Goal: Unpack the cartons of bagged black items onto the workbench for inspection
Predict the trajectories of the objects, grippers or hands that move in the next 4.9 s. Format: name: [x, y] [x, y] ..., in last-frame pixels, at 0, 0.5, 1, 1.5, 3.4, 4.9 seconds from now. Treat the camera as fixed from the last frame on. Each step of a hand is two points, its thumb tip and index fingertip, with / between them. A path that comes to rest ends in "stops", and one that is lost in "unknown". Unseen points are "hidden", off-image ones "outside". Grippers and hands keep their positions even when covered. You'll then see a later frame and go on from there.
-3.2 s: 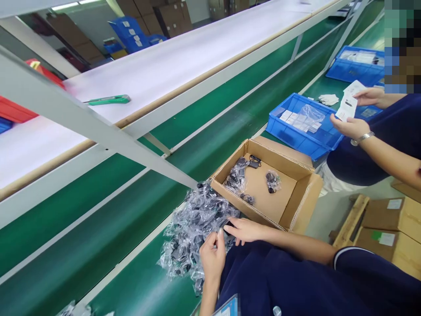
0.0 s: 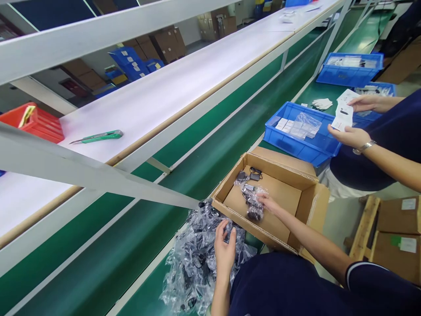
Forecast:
bunch of bagged black adapters: [254, 201] [253, 201] [252, 202] [247, 217] hidden hidden
bagged black adapter: [241, 178] [241, 178] [241, 178] [241, 178] [241, 190] hidden
left hand: [233, 228]/[229, 222] [242, 235]/[240, 228] [244, 237]/[242, 231] [239, 220]/[239, 210] [193, 245]/[180, 242] [182, 260]/[168, 266]
right hand: [255, 201]/[255, 197] [258, 217]/[255, 210] [248, 210]/[247, 205] [246, 226]/[240, 216] [249, 190]/[245, 189] [254, 191]/[253, 186]

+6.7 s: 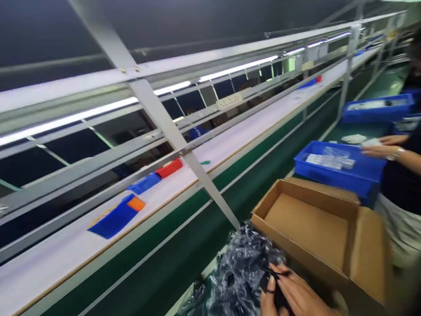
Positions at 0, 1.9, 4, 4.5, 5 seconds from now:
black power adapter with cord: [275, 288] [270, 283] hidden [244, 298] [242, 298]
left hand: [275, 285]/[277, 277] [266, 272]/[265, 268] unknown
right hand: [286, 295]/[273, 277] [308, 232]/[305, 225] unknown

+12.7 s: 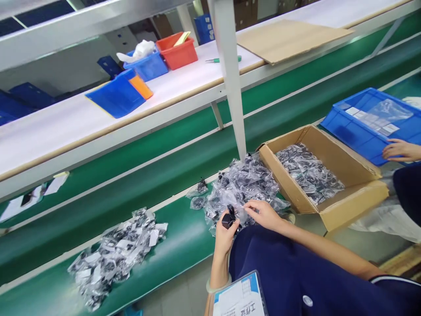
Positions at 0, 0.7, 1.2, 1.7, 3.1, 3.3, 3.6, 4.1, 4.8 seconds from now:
open cardboard carton: [316, 176] [316, 176] [316, 176] [316, 176] [316, 176] [308, 174] [306, 173] [305, 169] [311, 170]
black power adapter with cord: [228, 219] [247, 213] [258, 211] [251, 213] hidden hidden hidden hidden hidden
small clear plastic bag: [242, 213] [256, 198] [259, 207] [257, 211] hidden hidden hidden hidden hidden
left hand: [238, 220]/[235, 211] [258, 216]/[253, 209] [260, 218]/[258, 204] [256, 213]/[255, 215] [255, 212]/[252, 209] [271, 203]/[265, 200] [298, 195]/[283, 192] [303, 192]/[296, 192] [303, 190]/[300, 190]
right hand: [246, 208]/[244, 212] [262, 202]/[262, 206] [262, 203]/[263, 210] [262, 209]/[262, 215] [340, 197]/[349, 194] [348, 200]/[365, 201] [357, 184]/[374, 184] [363, 179]/[364, 181] [368, 172]/[364, 174]

